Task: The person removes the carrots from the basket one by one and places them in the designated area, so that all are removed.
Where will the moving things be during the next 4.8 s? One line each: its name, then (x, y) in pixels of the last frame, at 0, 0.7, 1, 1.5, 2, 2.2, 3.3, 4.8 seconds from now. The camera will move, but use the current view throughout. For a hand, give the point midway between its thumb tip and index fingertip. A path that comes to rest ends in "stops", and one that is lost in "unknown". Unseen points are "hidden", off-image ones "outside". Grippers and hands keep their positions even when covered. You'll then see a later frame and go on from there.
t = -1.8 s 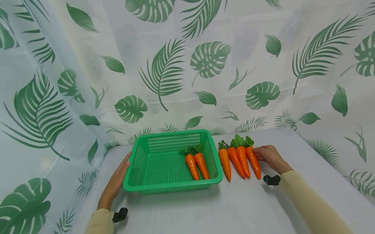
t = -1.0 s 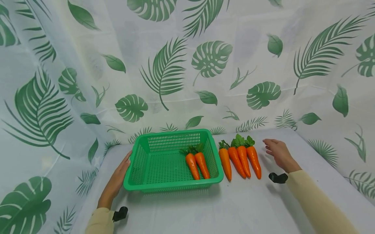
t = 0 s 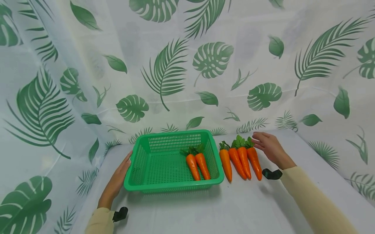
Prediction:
right hand: (260, 132) (245, 129) (239, 127) (227, 127) (215, 128) (210, 129) (195, 141) (189, 158)

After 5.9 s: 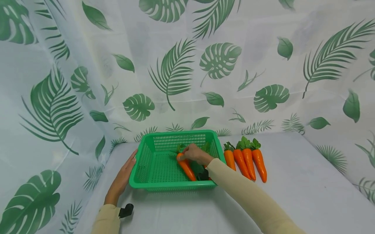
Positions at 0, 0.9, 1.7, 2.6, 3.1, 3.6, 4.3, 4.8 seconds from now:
orange carrot with green leaves: (186, 166) (183, 157) (192, 148) (210, 144) (222, 145) (238, 147) (255, 152) (267, 158)
right hand: (186, 156) (184, 145) (193, 135) (211, 130) (223, 131) (239, 132) (256, 136) (270, 142)

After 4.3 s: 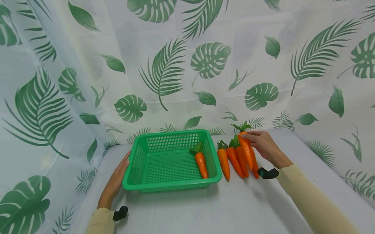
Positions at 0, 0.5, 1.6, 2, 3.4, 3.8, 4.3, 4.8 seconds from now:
orange carrot with green leaves: (247, 150) (260, 155) (266, 163) (265, 161) (263, 159) stops
right hand: (248, 134) (261, 139) (270, 151) (268, 149) (272, 147) (277, 145) (282, 141) (275, 134)

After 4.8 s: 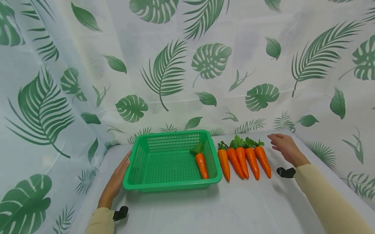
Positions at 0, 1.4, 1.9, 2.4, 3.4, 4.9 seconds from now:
right hand: (275, 135) (253, 128) (244, 126) (236, 125) (218, 129) (202, 140)

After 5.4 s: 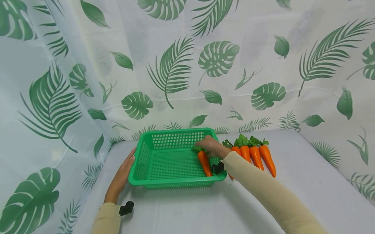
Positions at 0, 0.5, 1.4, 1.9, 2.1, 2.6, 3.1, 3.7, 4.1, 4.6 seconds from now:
orange carrot with green leaves: (204, 162) (202, 163) (199, 164) (194, 165) (194, 165) (192, 162) (191, 160) (191, 160) (191, 160) (193, 157)
right hand: (205, 143) (201, 151) (199, 154) (194, 155) (194, 156) (193, 154) (192, 151) (192, 149) (194, 149) (195, 145)

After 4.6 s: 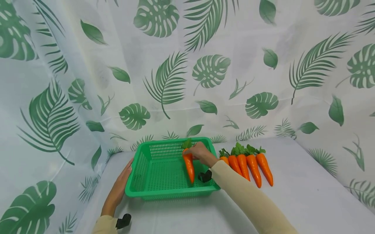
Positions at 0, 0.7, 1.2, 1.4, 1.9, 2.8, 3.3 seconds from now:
orange carrot with green leaves: (189, 165) (193, 161) (202, 158) (205, 157) (213, 155) (233, 158) (247, 162)
right hand: (192, 154) (194, 150) (203, 147) (207, 146) (214, 144) (234, 146) (247, 150)

